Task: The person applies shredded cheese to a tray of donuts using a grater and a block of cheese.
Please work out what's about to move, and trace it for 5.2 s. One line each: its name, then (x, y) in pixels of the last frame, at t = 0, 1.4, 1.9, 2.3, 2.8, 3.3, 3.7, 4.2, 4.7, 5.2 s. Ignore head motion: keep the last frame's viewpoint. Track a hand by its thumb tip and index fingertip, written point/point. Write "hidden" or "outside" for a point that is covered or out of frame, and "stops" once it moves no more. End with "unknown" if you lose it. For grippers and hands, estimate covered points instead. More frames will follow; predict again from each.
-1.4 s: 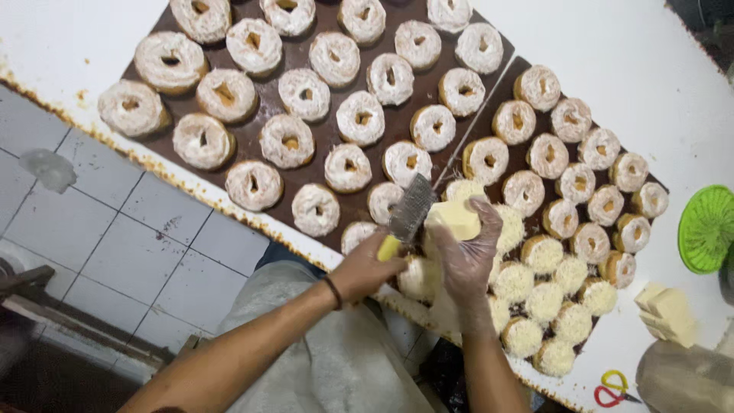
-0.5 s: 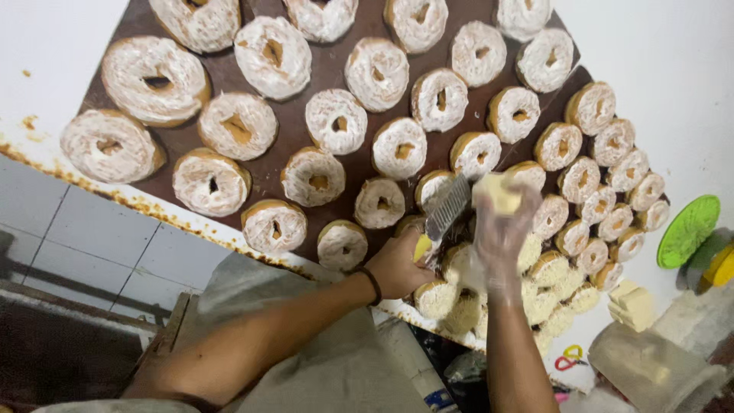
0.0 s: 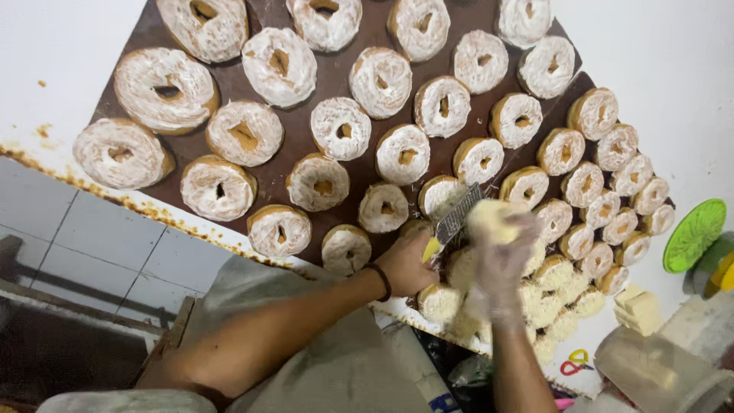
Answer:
metal grater with yellow handle: (451, 221) (464, 247) (401, 177) (370, 179) (352, 200) (409, 277) (408, 271) (407, 267) (406, 265) (415, 271)
pale yellow cheese block: (494, 220) (510, 241) (488, 261) (476, 252) (463, 261) (443, 292) (424, 288) (439, 255) (439, 253) (457, 255)
left hand: (435, 274)/(437, 234) (448, 285)/(453, 242) (395, 238)/(385, 212) (372, 237)/(362, 215) (356, 258)/(345, 234) (405, 336)/(396, 295) (409, 330)/(399, 301) (408, 311)/(394, 275) (408, 320)/(398, 287) (405, 320)/(399, 285)
right hand: (476, 224)/(507, 214) (490, 238)/(513, 230) (468, 253)/(475, 230) (461, 253)/(466, 227) (442, 256)/(454, 218) (426, 307)/(446, 290) (409, 305)/(414, 290) (430, 262)/(432, 254) (426, 255)/(428, 248) (442, 255)/(444, 248)

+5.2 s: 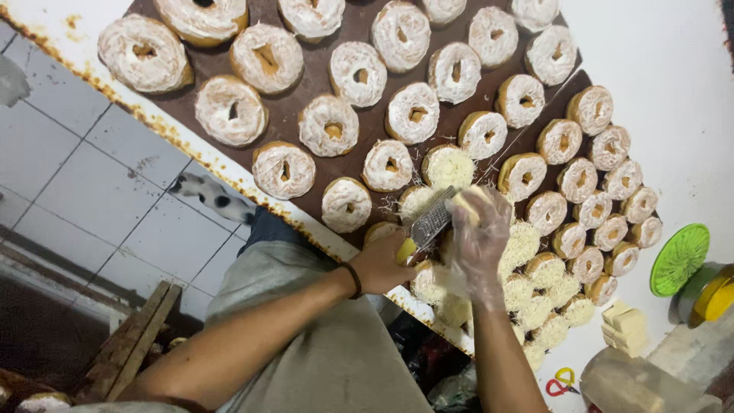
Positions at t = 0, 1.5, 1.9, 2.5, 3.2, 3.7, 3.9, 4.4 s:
metal grater with yellow handle: (425, 226) (338, 208) (319, 230) (374, 241) (378, 236) (375, 232) (376, 237) (380, 241)
pale yellow cheese block: (470, 204) hidden (448, 250) (401, 267) (383, 253) (385, 244) (432, 222) (415, 248)
left hand: (414, 271)/(408, 242) (339, 267)/(338, 236) (323, 287)/(321, 259) (353, 293)/(359, 251) (355, 294)/(357, 263) (352, 287)/(353, 260) stops
right hand: (456, 206)/(459, 196) (430, 248)/(434, 223) (432, 245)/(433, 223) (375, 284)/(407, 239) (363, 251)/(382, 247) (363, 241)/(353, 234) (416, 211)/(424, 215) (403, 234)/(413, 232)

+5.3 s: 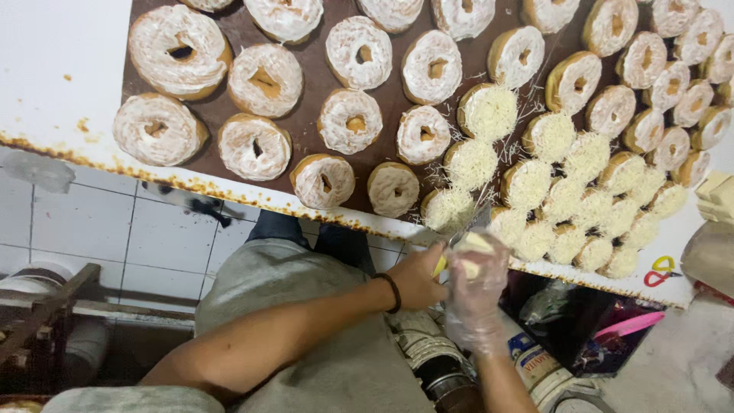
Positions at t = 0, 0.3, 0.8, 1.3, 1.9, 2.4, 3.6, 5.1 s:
metal grater with yellow handle: (456, 241) (457, 242) (396, 217) (377, 216) (432, 194) (422, 183) (436, 197) (420, 194)
pale yellow cheese block: (471, 254) (518, 248) (494, 257) (471, 266) (445, 211) (451, 141) (467, 168) (473, 210)
left hand: (447, 295)/(443, 258) (439, 294)/(441, 266) (379, 278)/(376, 231) (367, 279)/(366, 249) (433, 269)/(421, 233) (421, 233)/(414, 202) (436, 251)/(424, 204) (422, 256)/(413, 213)
right hand: (448, 252)/(446, 254) (503, 238)/(510, 239) (451, 264)/(453, 242) (466, 253)/(473, 233) (416, 209)/(421, 212) (425, 147)/(442, 114) (444, 159)/(457, 152) (460, 224)/(469, 178)

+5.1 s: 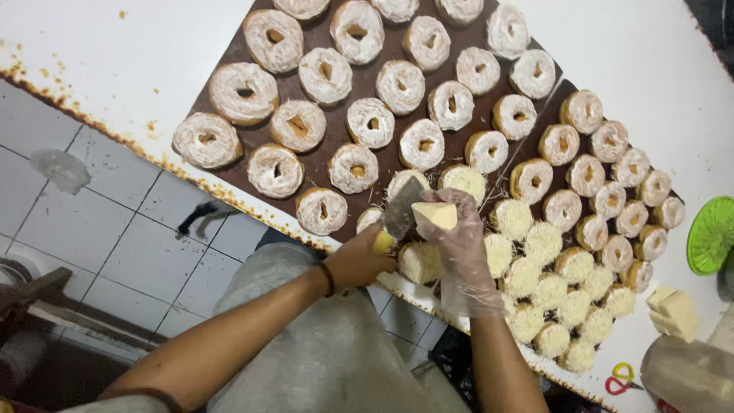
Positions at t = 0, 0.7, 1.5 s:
metal grater with yellow handle: (398, 216) (406, 164) (413, 180)
pale yellow cheese block: (436, 216) (414, 170) (449, 150)
left hand: (394, 265)/(390, 233) (421, 212)/(407, 188) (407, 220)/(398, 195)
right hand: (425, 222)/(435, 195) (401, 174)/(399, 154) (438, 145)/(440, 138)

